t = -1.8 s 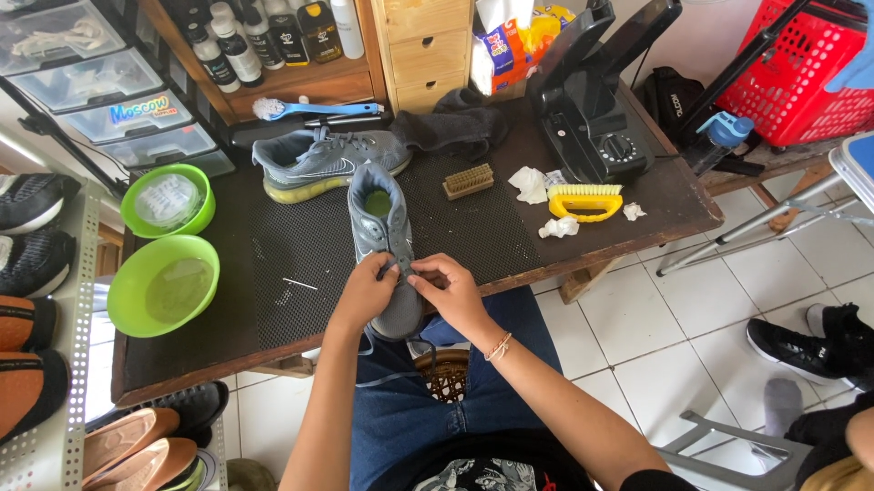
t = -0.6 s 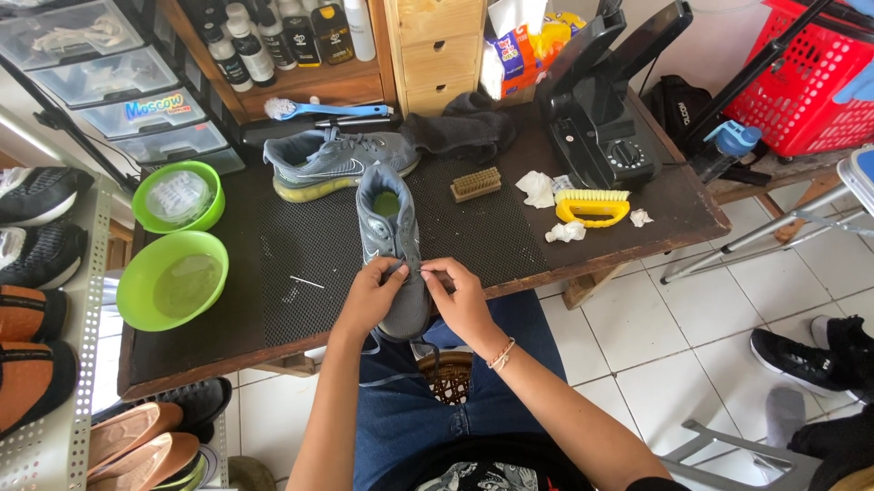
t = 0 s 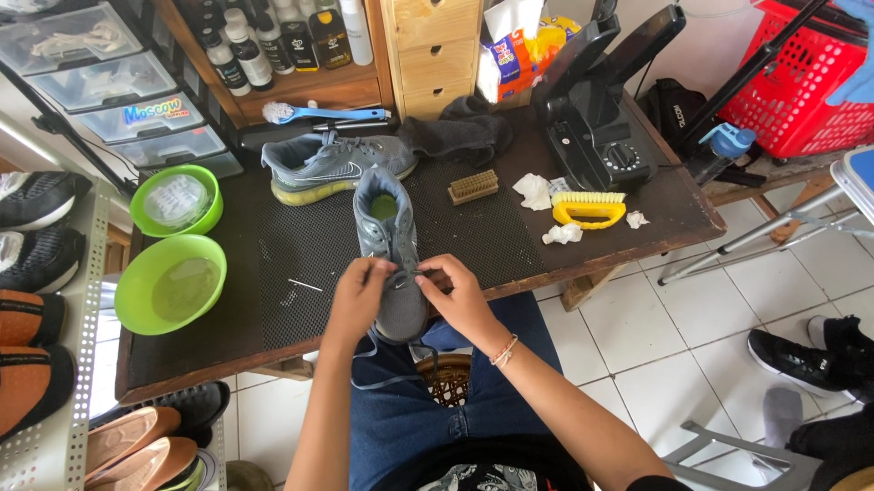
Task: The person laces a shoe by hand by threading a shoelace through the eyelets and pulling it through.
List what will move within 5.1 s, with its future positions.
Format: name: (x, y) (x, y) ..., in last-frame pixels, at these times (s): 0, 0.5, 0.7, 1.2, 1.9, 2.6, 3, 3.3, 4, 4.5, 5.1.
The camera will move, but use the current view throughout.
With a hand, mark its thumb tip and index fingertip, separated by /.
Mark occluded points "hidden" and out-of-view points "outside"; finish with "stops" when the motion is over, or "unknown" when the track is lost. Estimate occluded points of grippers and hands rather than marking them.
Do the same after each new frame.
grey shoelace: (371, 349) (361, 344) (360, 345) (363, 345) (353, 345) (367, 339) (366, 335) (375, 333) (378, 330) (378, 288) (381, 293)
left hand: (381, 262)/(392, 266) (344, 275)/(364, 271) (355, 276)/(371, 275) (377, 283)/(372, 273) (335, 277)/(336, 276) (367, 271)/(363, 273) (396, 289)/(377, 284) (400, 277)/(379, 282) (378, 277)/(379, 284) (372, 278)/(380, 285) (367, 280)/(377, 286)
right hand: (419, 278)/(419, 268) (436, 270)/(425, 268) (417, 276)/(406, 279) (380, 284)/(377, 276) (399, 259)/(391, 254) (387, 263)/(383, 256) (397, 248)/(395, 247) (399, 267)/(396, 264) (393, 270)/(392, 273) (381, 272)/(394, 280) (384, 279)/(397, 284)

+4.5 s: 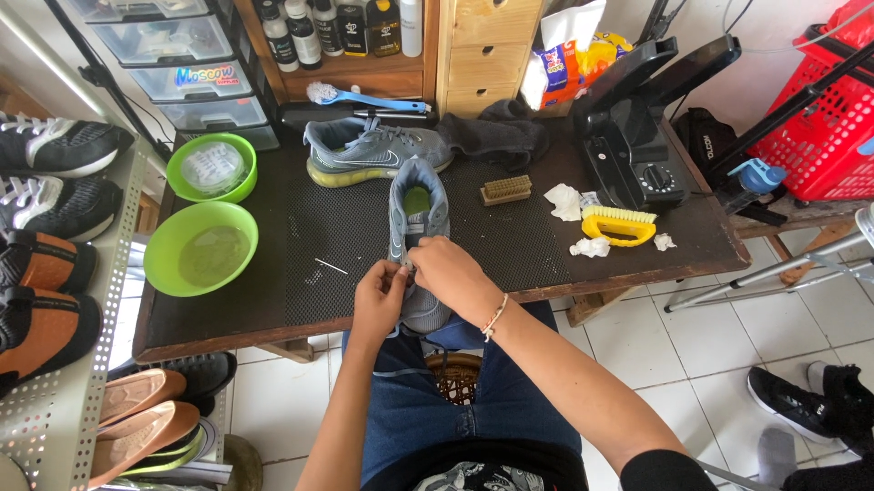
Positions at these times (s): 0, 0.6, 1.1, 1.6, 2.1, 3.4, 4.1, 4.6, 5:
grey shoelace: (407, 280) (409, 285) (413, 300) (408, 301) (415, 282) (429, 272) (418, 275) (430, 264) (431, 266)
left hand: (400, 269)/(407, 277) (396, 270)/(405, 278) (399, 272)/(399, 275) (393, 273)/(395, 274) (349, 278)/(351, 277) (359, 294)/(351, 279) (403, 268)/(400, 273) (303, 300)/(310, 306) (276, 316)/(277, 325)
right hand: (412, 264)/(424, 273) (412, 271)/(426, 278) (445, 267)/(438, 261) (449, 269)/(446, 268) (504, 254)/(504, 250) (483, 276)/(474, 254) (453, 262)/(452, 260) (557, 251)/(556, 247) (577, 256)/(577, 255)

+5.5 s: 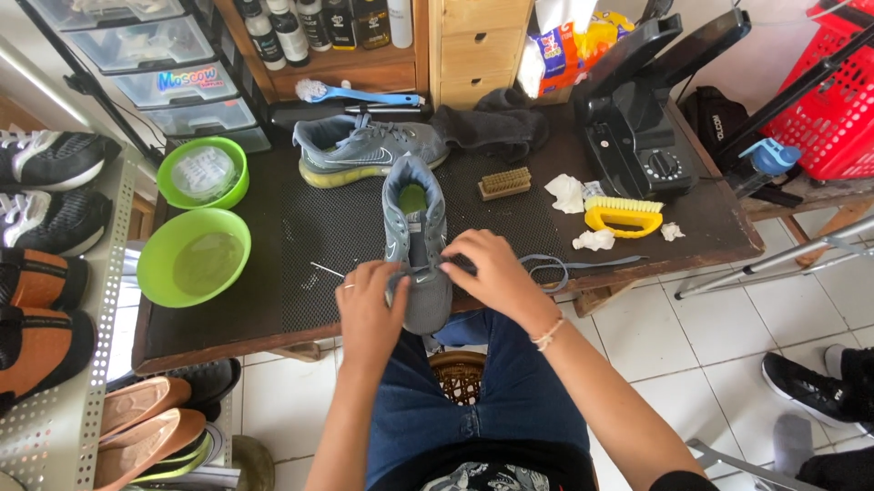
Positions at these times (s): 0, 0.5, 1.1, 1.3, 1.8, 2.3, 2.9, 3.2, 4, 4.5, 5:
grey shoelace: (426, 270) (537, 262) (536, 265) (545, 261) (536, 265) (536, 271) (543, 271) (538, 269) (545, 269) (536, 267) (532, 268)
left hand: (406, 282)/(397, 270) (419, 269)/(415, 272) (426, 274)/(420, 270) (423, 268)/(421, 271) (400, 265)/(400, 265) (412, 279)/(406, 271) (425, 278)/(421, 276) (423, 278)/(420, 274) (426, 275)/(424, 274) (404, 270)/(395, 272) (399, 270)/(396, 279)
right hand: (447, 268)/(443, 260) (443, 269)/(442, 267) (439, 276)/(442, 273) (435, 263)/(441, 264) (445, 271)/(444, 267) (427, 275)/(427, 268) (436, 272)/(442, 275) (437, 270)/(445, 287) (441, 267)/(445, 269) (441, 270)/(448, 272) (447, 271)/(448, 271)

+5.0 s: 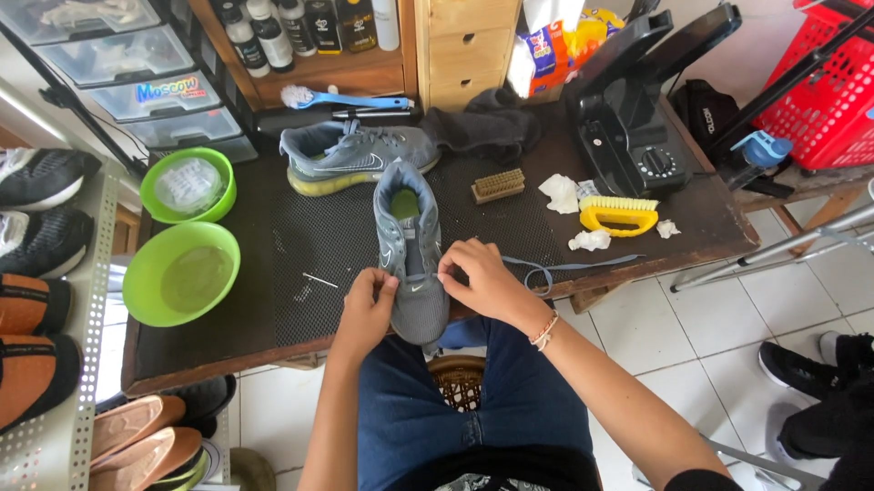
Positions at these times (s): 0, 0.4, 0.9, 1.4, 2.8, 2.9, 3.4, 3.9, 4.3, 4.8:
grey shoelace: (530, 273) (531, 270) (532, 266) (444, 274) (350, 308) (339, 314) (423, 251) (404, 251) stops
left hand: (394, 279)/(391, 287) (391, 276)/(393, 285) (387, 274)/(390, 292) (385, 277)/(388, 298) (282, 347)/(286, 344) (271, 357)/(270, 350) (331, 294)/(328, 282) (378, 254)/(376, 263) (369, 256)/(376, 268) (363, 259)/(368, 278)
right hand: (443, 279)/(444, 279) (444, 278)/(443, 276) (447, 274)/(449, 271) (458, 278)/(457, 277) (453, 284)/(443, 258) (466, 254)/(468, 217) (460, 259)/(450, 243) (424, 258)/(428, 259) (431, 252)/(429, 254) (439, 259)/(438, 261)

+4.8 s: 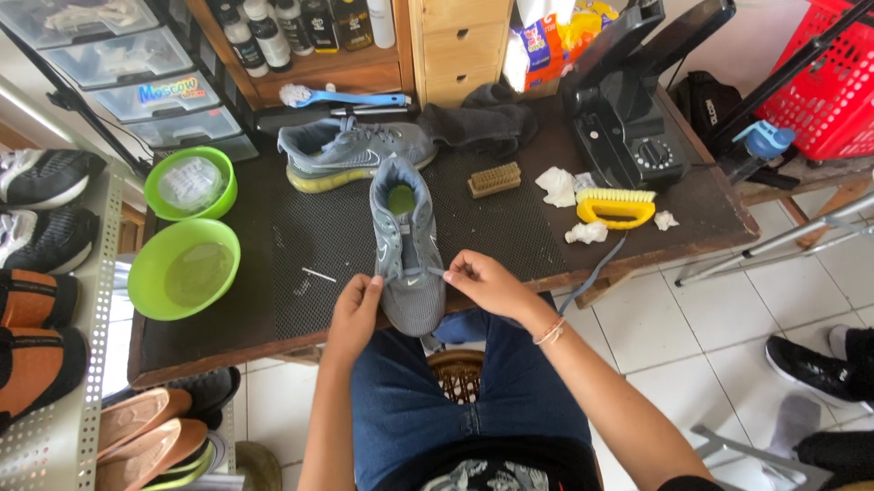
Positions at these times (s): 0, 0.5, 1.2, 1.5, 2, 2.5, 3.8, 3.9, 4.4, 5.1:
grey shoelace: (421, 271) (422, 273) (428, 273) (416, 273) (411, 273) (413, 272) (416, 276) (413, 277) (406, 273) (399, 274)
left hand: (374, 279)/(378, 297) (293, 323)/(299, 347) (367, 330)/(361, 319) (427, 301)/(407, 278) (429, 302)/(414, 281) (395, 295)/(393, 291) (381, 279)/(387, 293) (379, 279)/(385, 292) (376, 285)/(373, 298) (362, 285)/(355, 298)
right hand: (451, 279)/(451, 281) (531, 281)/(533, 297) (474, 296)/(466, 281) (424, 268)/(421, 263) (422, 272)/(428, 272) (440, 271)/(438, 266) (445, 271)/(450, 280) (447, 268)/(448, 286) (430, 273)/(442, 285) (435, 265)/(446, 279)

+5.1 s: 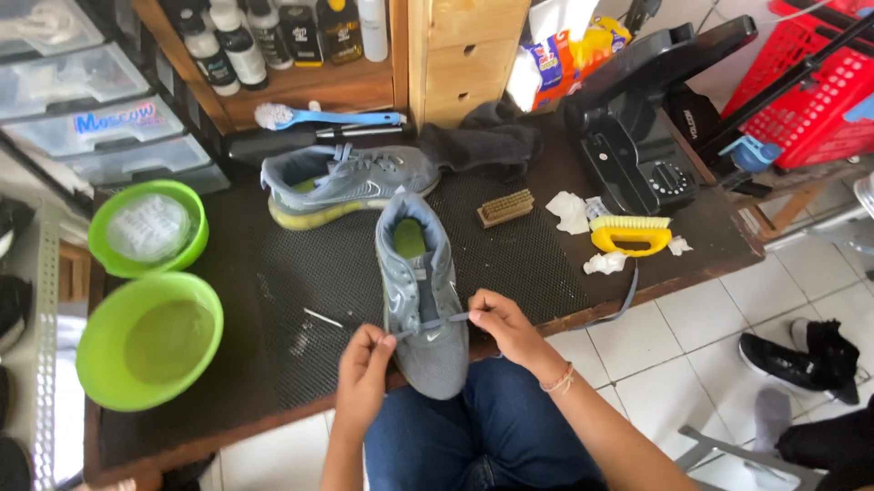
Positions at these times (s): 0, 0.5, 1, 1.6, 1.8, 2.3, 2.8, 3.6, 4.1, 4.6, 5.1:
grey shoelace: (432, 323) (440, 323) (446, 329) (466, 326) (464, 340) (464, 447) (458, 450) (473, 392) (485, 355) (503, 343) (483, 302)
left hand: (390, 338)/(383, 354) (374, 339)/(373, 353) (359, 349)/(360, 367) (356, 427)/(362, 455) (355, 468)/(371, 483) outside (466, 486)/outside outside/(465, 484) (382, 456)/(390, 447) (418, 346)/(418, 339) (424, 342)/(424, 335)
right hand: (471, 311)/(484, 327) (485, 309)/(495, 322) (498, 312)/(506, 323) (535, 370)/(522, 370) (530, 421)/(520, 424) outside (499, 482)/(487, 486) (493, 403)/(490, 407) (544, 361)/(535, 370) (572, 349)/(561, 341) (539, 270)/(532, 265)

